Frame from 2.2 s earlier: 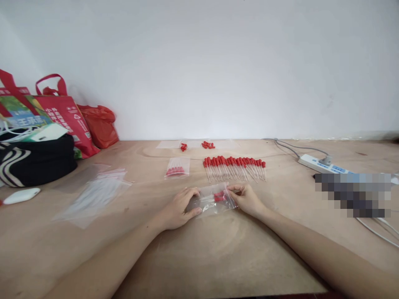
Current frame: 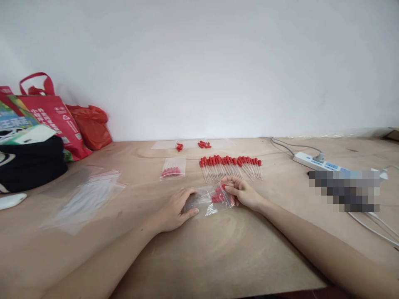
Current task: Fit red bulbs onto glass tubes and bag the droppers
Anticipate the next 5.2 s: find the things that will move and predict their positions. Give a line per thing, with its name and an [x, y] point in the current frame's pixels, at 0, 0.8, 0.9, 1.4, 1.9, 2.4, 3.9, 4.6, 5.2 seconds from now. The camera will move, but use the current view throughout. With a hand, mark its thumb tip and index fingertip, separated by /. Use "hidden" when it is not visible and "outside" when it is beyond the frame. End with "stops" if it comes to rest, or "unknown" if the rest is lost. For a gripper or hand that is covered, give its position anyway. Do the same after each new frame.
glass dropper with red bulb: hidden hidden hidden [247, 173] [238, 178] [237, 180] [209, 191] [209, 191] hidden
glass dropper with red bulb: hidden hidden hidden hidden hidden hidden [244, 166] [247, 174] [238, 186]
right hand: [222, 187]/[222, 185] [246, 172]/[245, 171] [246, 172]/[245, 170] [245, 177]/[248, 160] [234, 176]/[239, 176] [237, 175]/[237, 178] [244, 166]/[243, 165] [245, 169]/[255, 157] [241, 180]/[245, 180]

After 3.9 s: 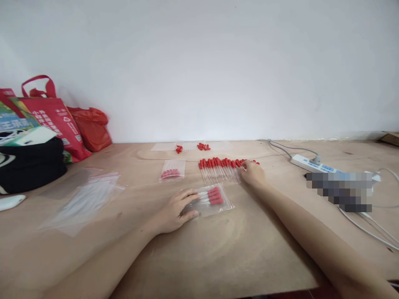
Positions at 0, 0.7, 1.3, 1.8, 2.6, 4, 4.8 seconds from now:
clear zip bag: [210, 200] [210, 200] [209, 199] [207, 198] [207, 198] [163, 178] [150, 175]
glass dropper with red bulb: [243, 168] [246, 176] [236, 188] [220, 199] [210, 202] hidden hidden
left hand: [197, 212]/[202, 198] [197, 213]/[202, 198] [196, 210]/[201, 197] [196, 211]/[200, 197] [196, 211]/[200, 197] [166, 174]/[164, 168] [125, 179]/[126, 173]
right hand: [243, 168]/[242, 167] [244, 171]/[254, 159] [239, 182]/[244, 182] [227, 195]/[228, 198] [222, 198]/[227, 201] [216, 189]/[219, 181] [227, 188]/[225, 185]

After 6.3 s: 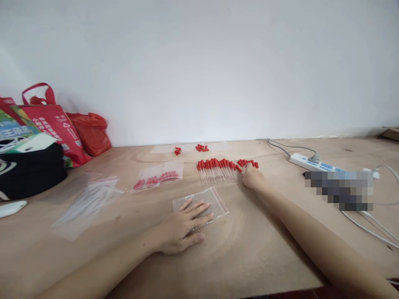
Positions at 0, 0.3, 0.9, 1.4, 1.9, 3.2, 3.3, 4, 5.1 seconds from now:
clear zip bag: [201, 208] [202, 208] [205, 208] [208, 209] [207, 208] [209, 208] [209, 208] [213, 208] [214, 208]
glass dropper with red bulb: [241, 170] [247, 173] [241, 185] [225, 196] [217, 203] [213, 204] [212, 205] [215, 209] [215, 209]
right hand: [244, 174]/[245, 170] [243, 173]/[246, 162] [243, 177]/[247, 173] [231, 190]/[232, 188] [226, 198]/[220, 199] [220, 196]/[225, 204] [220, 200]/[227, 203] [242, 187]/[238, 185] unknown

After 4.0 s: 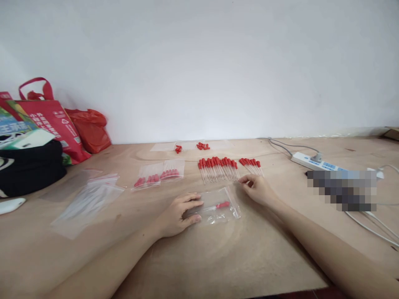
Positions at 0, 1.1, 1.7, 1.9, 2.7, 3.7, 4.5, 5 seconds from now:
glass dropper with red bulb: hidden hidden [231, 191] [224, 196] [214, 205] [214, 205] hidden hidden
glass dropper with red bulb: hidden hidden hidden hidden hidden [249, 178] [221, 198] [211, 199]
left hand: [199, 218]/[204, 204] [200, 217]/[205, 204] [200, 217]/[206, 201] [200, 218]/[205, 201] [199, 217]/[196, 210] [199, 218]/[197, 213] [200, 217]/[203, 199] [200, 217]/[203, 199]

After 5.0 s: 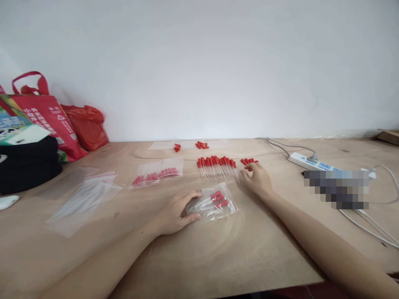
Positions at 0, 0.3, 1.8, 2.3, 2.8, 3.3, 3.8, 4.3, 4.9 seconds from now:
glass dropper with red bulb: hidden [254, 169] [237, 181] [238, 183] [217, 196] [211, 197] stops
glass dropper with red bulb: hidden hidden hidden hidden hidden [251, 167] [246, 167] [247, 174] [242, 176]
right hand: [242, 172]/[244, 172] [250, 170]/[251, 171] [235, 177]/[243, 174] [240, 176]/[245, 175] [223, 197]/[222, 199] [231, 186]/[232, 189] [253, 171]/[252, 167] [247, 175]/[247, 169] [242, 171]/[248, 170]

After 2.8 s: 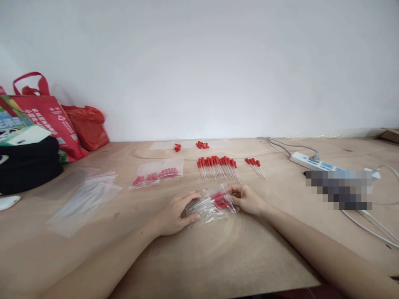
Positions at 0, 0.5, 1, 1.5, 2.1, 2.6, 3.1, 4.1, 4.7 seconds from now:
clear zip bag: [212, 204] [212, 205] [212, 205] [212, 205] [213, 205] [213, 205] [212, 205] [212, 204] [201, 207]
glass dropper with red bulb: hidden [251, 167] [247, 167] [248, 174] [242, 176] [238, 182] [220, 193] [211, 197] hidden
right hand: [223, 198]/[223, 200] [232, 186]/[233, 189] [254, 171]/[253, 167] [248, 175]/[248, 169] [243, 171]/[249, 170] [237, 178]/[244, 176] [225, 189]/[229, 187] [222, 181]/[224, 188] [216, 193]/[219, 197]

